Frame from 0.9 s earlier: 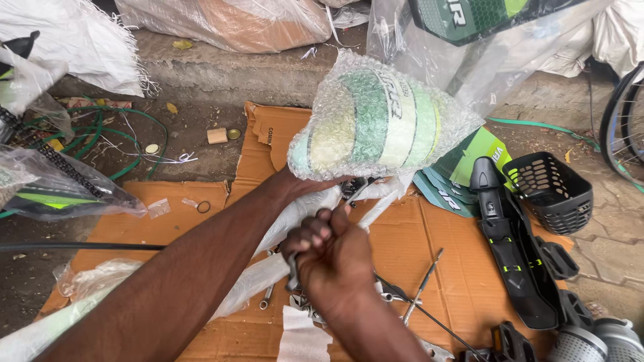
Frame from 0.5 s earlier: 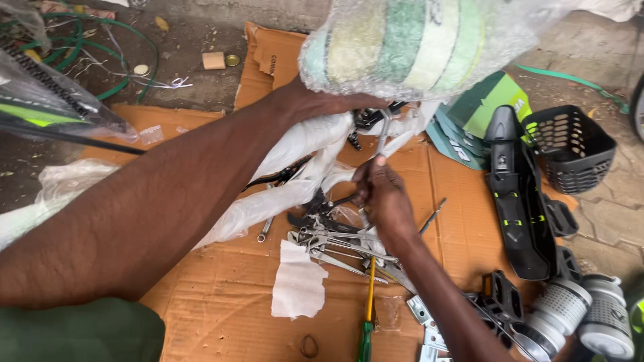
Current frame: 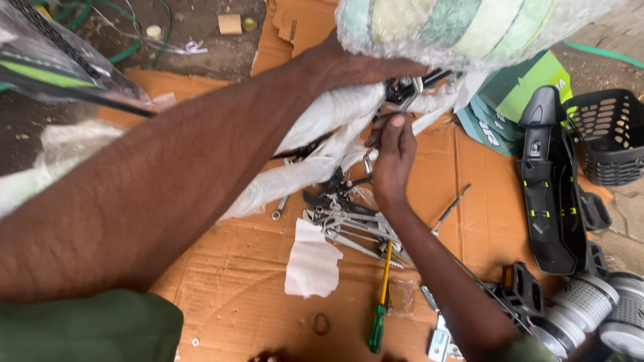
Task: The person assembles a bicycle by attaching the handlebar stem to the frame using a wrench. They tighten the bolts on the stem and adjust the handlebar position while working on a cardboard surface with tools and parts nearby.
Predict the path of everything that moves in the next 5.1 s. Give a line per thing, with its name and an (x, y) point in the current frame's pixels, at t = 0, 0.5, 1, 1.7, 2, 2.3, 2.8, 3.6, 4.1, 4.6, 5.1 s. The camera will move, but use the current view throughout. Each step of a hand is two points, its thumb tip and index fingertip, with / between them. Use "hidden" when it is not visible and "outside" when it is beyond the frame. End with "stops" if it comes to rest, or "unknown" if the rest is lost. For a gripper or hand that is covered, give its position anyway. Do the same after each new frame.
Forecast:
silver offset ring wrench: (390, 125) (387, 146) (397, 119) (389, 137) (393, 126) (353, 130) (409, 135) (376, 130) (391, 122) (369, 130) (396, 117)
left hand: (422, 76)/(428, 40) (396, 43)/(433, 54) (414, 74)/(418, 40) (411, 74)/(417, 39) (410, 75)/(412, 40) (404, 38)/(421, 33) (414, 74)/(421, 33) (411, 77)/(420, 36) (418, 73)/(422, 27) (410, 77)/(417, 42) (414, 75)/(418, 42)
right hand: (399, 113)/(376, 124) (407, 126)/(382, 147) (402, 114)/(381, 127) (401, 125)/(373, 148) (393, 123)/(372, 135) (379, 102)/(358, 127) (418, 119)/(387, 147) (404, 115)/(386, 135) (400, 122)/(376, 136) (403, 111)/(382, 126) (398, 123)/(376, 131)

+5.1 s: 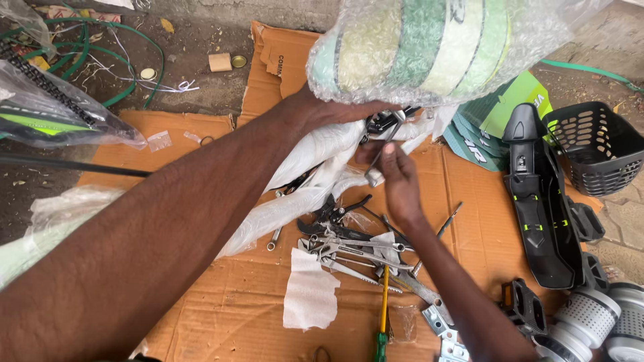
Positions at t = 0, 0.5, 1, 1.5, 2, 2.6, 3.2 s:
silver offset ring wrench: (385, 146) (354, 157) (387, 154) (358, 175) (398, 157) (370, 160) (396, 151)
right hand: (387, 152)/(367, 159) (385, 135)/(374, 150) (393, 149)/(371, 158) (389, 134)/(367, 156) (412, 145)/(384, 166) (392, 134)/(369, 159) (398, 144)/(378, 152)

